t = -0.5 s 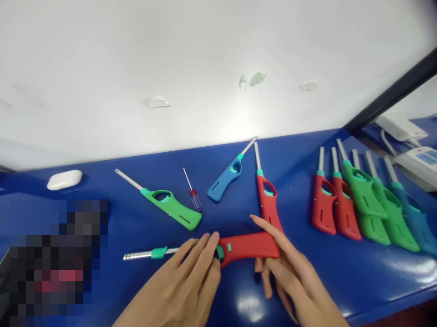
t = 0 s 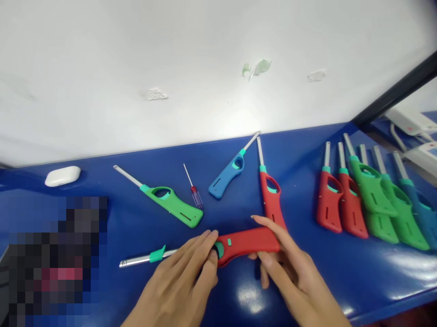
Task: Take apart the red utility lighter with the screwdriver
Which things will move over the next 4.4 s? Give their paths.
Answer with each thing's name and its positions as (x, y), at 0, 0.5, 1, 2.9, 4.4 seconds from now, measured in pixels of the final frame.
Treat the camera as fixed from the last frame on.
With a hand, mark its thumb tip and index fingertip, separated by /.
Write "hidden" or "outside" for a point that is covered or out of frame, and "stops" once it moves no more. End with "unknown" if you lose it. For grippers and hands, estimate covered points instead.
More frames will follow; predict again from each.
red utility lighter: (231, 245) (228, 245) (223, 250) (209, 266) (209, 264)
small screwdriver with red and clear handle: (193, 188) (193, 188) (193, 188) (289, 255) (266, 261)
metal nozzle tube with green collar: (156, 256) (151, 256) (146, 252) (123, 309) (124, 309)
left hand: (207, 263)/(217, 253) (205, 265)/(219, 253) (201, 270)/(209, 244) (200, 278)/(216, 255) (197, 278)/(216, 255)
right hand: (261, 250)/(256, 218) (265, 251)/(256, 223) (256, 257)/(248, 229) (297, 254)/(294, 256) (269, 309)/(277, 296)

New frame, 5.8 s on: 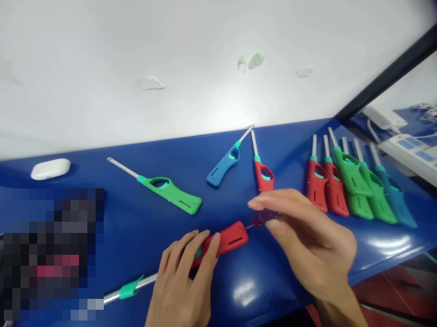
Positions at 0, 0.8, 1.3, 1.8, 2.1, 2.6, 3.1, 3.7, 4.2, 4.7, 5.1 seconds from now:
small screwdriver with red and clear handle: (259, 220) (263, 224) (263, 217) (328, 220) (291, 242) (282, 232) (270, 226) (280, 217) (280, 218) (272, 221) (273, 222)
metal nozzle tube with green collar: (128, 290) (128, 291) (128, 291) (128, 290) (128, 291) (127, 284) (128, 278) (128, 283) stops
left hand: (200, 259)/(218, 237) (204, 258)/(218, 237) (204, 257)/(219, 236) (203, 256)/(217, 235) (204, 257)/(217, 237) (189, 265)/(220, 241) (185, 267)/(220, 240) (186, 263)/(219, 236) (185, 264)/(219, 236) (193, 263)/(220, 237) (211, 258)/(228, 234)
right hand: (262, 224)/(261, 207) (257, 228)/(271, 230) (268, 217)/(270, 204) (328, 212)/(317, 192) (247, 225)/(242, 230) (242, 225)/(244, 234) (237, 228)/(245, 232) (284, 205)/(289, 204) (280, 209)/(280, 208) (274, 215)/(272, 212) (275, 216)/(272, 213)

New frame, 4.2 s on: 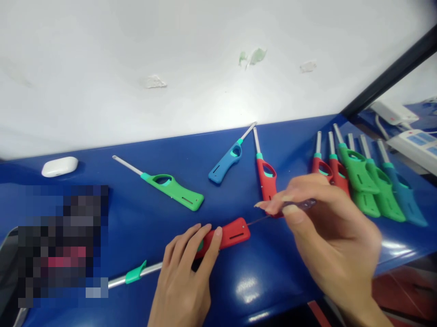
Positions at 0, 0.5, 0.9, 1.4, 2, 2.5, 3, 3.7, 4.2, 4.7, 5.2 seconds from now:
small screwdriver with red and clear handle: (280, 212) (273, 215) (273, 216) (266, 208) (264, 210) (264, 216) (264, 222) (259, 220) (310, 213) (300, 230) (296, 217)
left hand: (187, 258)/(220, 232) (195, 258)/(222, 232) (213, 253)/(229, 230) (192, 256)/(220, 232) (195, 255)/(218, 235) (195, 254)/(219, 233) (192, 257)/(218, 232) (193, 255)/(219, 232) (194, 255)/(218, 232) (191, 257)/(218, 234) (191, 259)/(217, 234)
right hand: (280, 203)/(280, 201) (274, 209)/(272, 206) (275, 211)/(272, 206) (258, 202)/(255, 200) (243, 206)/(247, 208) (263, 226)/(249, 226) (258, 223)/(267, 223) (254, 224)/(263, 213) (277, 217)/(272, 219) (243, 221)/(246, 234) (256, 229)/(241, 233)

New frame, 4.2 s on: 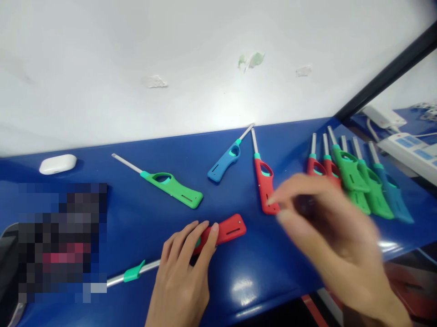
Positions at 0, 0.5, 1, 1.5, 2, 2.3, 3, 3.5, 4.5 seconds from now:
red utility lighter: (207, 236) (206, 238) (205, 240) (204, 242) (203, 243) (204, 242) (203, 246) (204, 248) (205, 250)
small screwdriver with red and clear handle: (302, 205) (295, 226) (291, 213) (297, 219) (300, 237) (309, 220) (274, 190) (282, 208) (304, 252)
metal nozzle tube with green collar: (132, 273) (130, 276) (128, 277) (127, 279) (127, 278) (128, 278) (126, 280) (132, 277) (112, 285)
tiny screw: (240, 221) hidden hidden hidden hidden hidden (200, 188) (193, 197) (180, 215)
left hand: (193, 252)/(216, 228) (190, 253)/(216, 230) (190, 255)/(215, 231) (193, 256)/(216, 232) (187, 260)/(215, 233) (187, 259)/(215, 232) (199, 258)/(215, 232) (189, 260)/(188, 235) (183, 262)/(181, 237)
right hand: (273, 210)/(268, 212) (240, 219)/(243, 231) (253, 226)/(238, 230) (236, 224)/(241, 228) (252, 223)/(236, 225) (235, 210)/(238, 214) (201, 191)/(205, 197) (236, 242)/(229, 224) (262, 238)/(253, 239)

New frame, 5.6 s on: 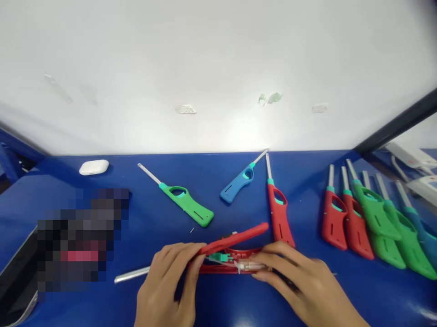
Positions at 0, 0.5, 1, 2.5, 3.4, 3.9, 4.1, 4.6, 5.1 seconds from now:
red utility lighter: (224, 264) (223, 283) (230, 272) (259, 291) (258, 282) (265, 286) stops
small screwdriver with red and clear handle: hidden (302, 281) hidden hidden (336, 236) (324, 228) stops
red lighter casing half: (231, 241) (217, 230) (217, 234) stops
clear fuel tank: (251, 266) (251, 275) (249, 282) (255, 238) (255, 238) (255, 237) (249, 244) (260, 254) (260, 266)
metal nozzle tube with green collar: (143, 272) (135, 284) (151, 283) (135, 295) (149, 289) stops
green plastic trigger: (220, 258) (215, 275) (218, 277) (203, 286) (203, 286) hidden hidden hidden hidden
left hand: (196, 257)/(204, 247) (193, 248)/(197, 233) (204, 284)/(226, 283) (175, 277)/(184, 273) (238, 282)/(247, 268) (225, 255)/(240, 241) (226, 246)/(238, 240) (244, 264)/(257, 269) (226, 277)/(253, 276)
right hand: (263, 271)/(248, 263) (261, 275)/(247, 270) (268, 286)/(248, 275) (293, 304)/(268, 301) (341, 251)/(327, 248) (281, 250)/(270, 234) (260, 248)/(251, 237) (288, 257)/(267, 249) (294, 269)/(265, 258)

